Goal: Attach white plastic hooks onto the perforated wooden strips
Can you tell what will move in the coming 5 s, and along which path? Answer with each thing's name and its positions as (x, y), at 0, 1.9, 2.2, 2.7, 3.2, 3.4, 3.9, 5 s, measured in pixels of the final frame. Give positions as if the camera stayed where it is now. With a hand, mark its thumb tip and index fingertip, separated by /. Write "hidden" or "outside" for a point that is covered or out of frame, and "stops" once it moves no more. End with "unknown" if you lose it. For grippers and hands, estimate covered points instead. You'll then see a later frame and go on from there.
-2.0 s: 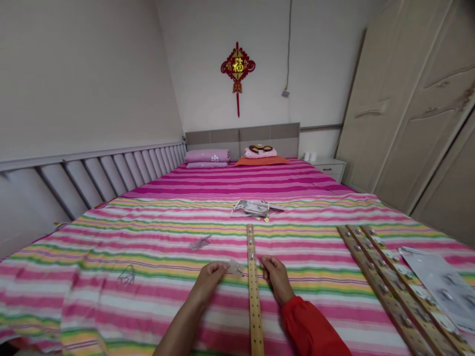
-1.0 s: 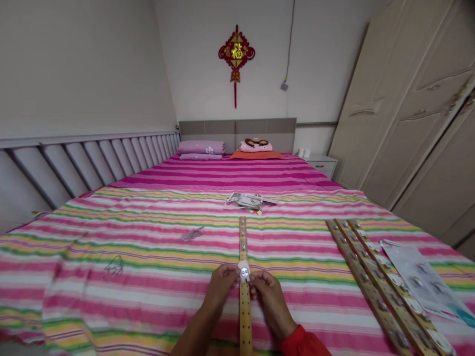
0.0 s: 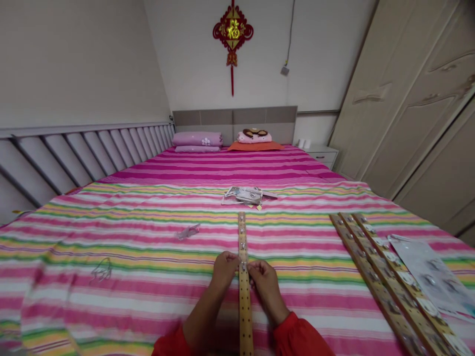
clear adhesive plastic hook: hidden hidden (194, 226) (193, 224) (210, 254) (225, 277) (241, 294) (244, 290)
left hand: (240, 259)/(239, 261) (206, 234)/(207, 237) (196, 225)/(196, 225) (192, 217)/(193, 218) (207, 252)/(204, 251) (221, 272)/(218, 270) (239, 288)/(236, 290) (239, 281)/(238, 283)

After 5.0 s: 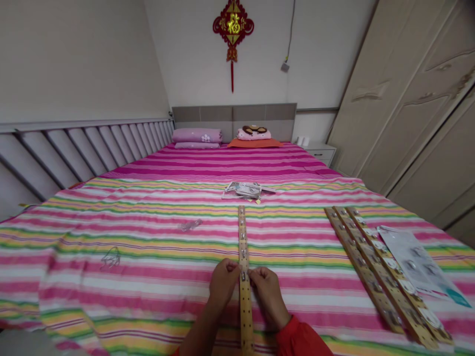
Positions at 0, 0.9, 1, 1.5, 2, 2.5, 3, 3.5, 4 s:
clear adhesive plastic hook: hidden hidden hidden hidden hidden (193, 219) (206, 239) (208, 247) (213, 263)
clear adhesive plastic hook: hidden hidden hidden hidden hidden (188, 222) (198, 234) (200, 242) (206, 256)
left hand: (239, 266)/(238, 268) (240, 264)/(235, 268) (241, 262)/(234, 267) (239, 261)/(234, 266) (198, 230)/(201, 227) (192, 220)/(192, 222) (197, 244)/(195, 240) (199, 251)/(197, 248) (206, 258)/(202, 259)
right hand: (249, 269)/(253, 279) (250, 271)/(254, 277) (250, 272)/(253, 277) (249, 273)/(252, 279) (252, 269)/(254, 282) (253, 270)/(253, 282) (251, 272)/(254, 283) (244, 266)/(246, 273) (216, 255)/(216, 260)

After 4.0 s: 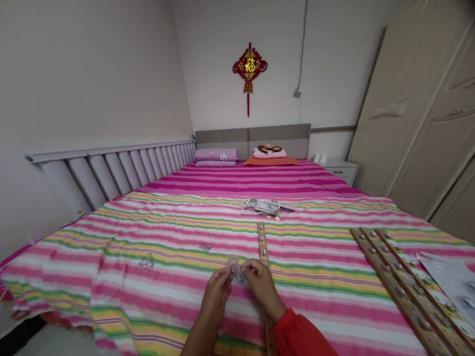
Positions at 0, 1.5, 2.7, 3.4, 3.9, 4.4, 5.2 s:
clear adhesive plastic hook: (239, 274) (238, 289) (258, 288) (269, 298) (270, 300) (274, 314) (272, 319)
clear adhesive plastic hook: (234, 266) (219, 274) (210, 265) stops
left hand: (233, 269)/(228, 270) (219, 260)/(217, 270) (213, 265)/(205, 258) (265, 306)/(261, 300) (274, 312)/(263, 312) (279, 322)/(273, 316) (263, 303)/(262, 312)
right hand: (242, 266)/(241, 272) (242, 280)/(240, 287) (263, 278)/(263, 277) (273, 292)/(271, 286) (281, 295)/(278, 296) (281, 307)/(280, 315) (274, 303)/(280, 316)

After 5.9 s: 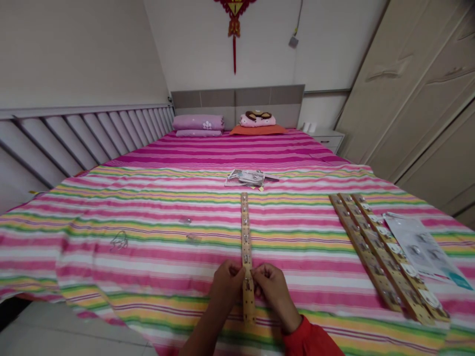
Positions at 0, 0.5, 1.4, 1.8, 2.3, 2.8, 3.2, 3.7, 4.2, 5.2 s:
clear adhesive plastic hook: (193, 237) (193, 237) (185, 239) (185, 241) (236, 299) (252, 335) (250, 317) stops
left hand: (242, 267)/(239, 272) (243, 265)/(237, 273) (188, 240)/(185, 233) (186, 243)/(182, 248) (232, 306)/(225, 316) (243, 336)/(239, 345) (247, 315)/(240, 319) (246, 303)/(239, 310) (245, 300)/(239, 307) (253, 292)/(247, 306)
right hand: (250, 267)/(256, 276) (250, 266)/(256, 275) (255, 268)/(259, 282) (258, 270)/(261, 284) (246, 319)/(244, 319) (263, 335)/(263, 350) (255, 316)/(263, 330) (255, 304)/(263, 317) (253, 300)/(261, 315) (251, 315)/(250, 320)

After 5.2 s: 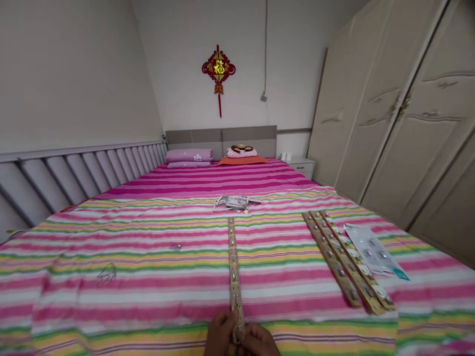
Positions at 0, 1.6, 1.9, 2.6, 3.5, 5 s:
perforated wooden strip: (235, 272) (321, 257) (318, 255) (318, 255) (318, 255) (309, 251)
clear adhesive plastic hook: (234, 260) (316, 247) (314, 246) (314, 246) (314, 246) (307, 249)
clear adhesive plastic hook: (235, 278) (325, 264) (323, 264) (323, 264) (323, 264) (313, 268)
clear adhesive plastic hook: (236, 300) (334, 285) (333, 285) (333, 285) (333, 285) (321, 289)
clear adhesive plastic hook: (238, 330) (346, 312) (346, 311) (346, 311) (346, 311) hidden
left hand: (239, 306)/(235, 326) (337, 292)/(330, 301) unknown

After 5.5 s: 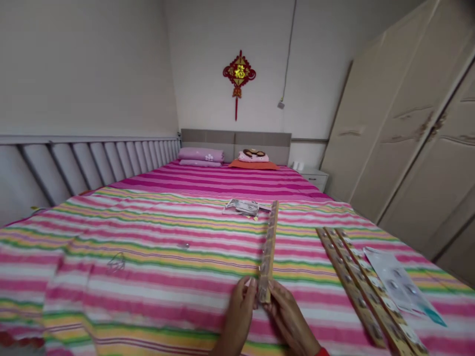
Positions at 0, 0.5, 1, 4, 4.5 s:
perforated wooden strip: (269, 247) (215, 230) (203, 228) hidden (222, 257)
clear adhesive plastic hook: (267, 242) (214, 226) (202, 228) hidden hidden
clear adhesive plastic hook: (264, 262) (213, 242) (203, 241) hidden hidden
left hand: (253, 278)/(256, 280) (210, 252)/(214, 262) (187, 239)/(192, 243) (200, 234)/(205, 233) (215, 273)/(215, 265)
right hand: (267, 282)/(264, 285) (213, 261)/(209, 266) (204, 252)/(205, 259) unknown

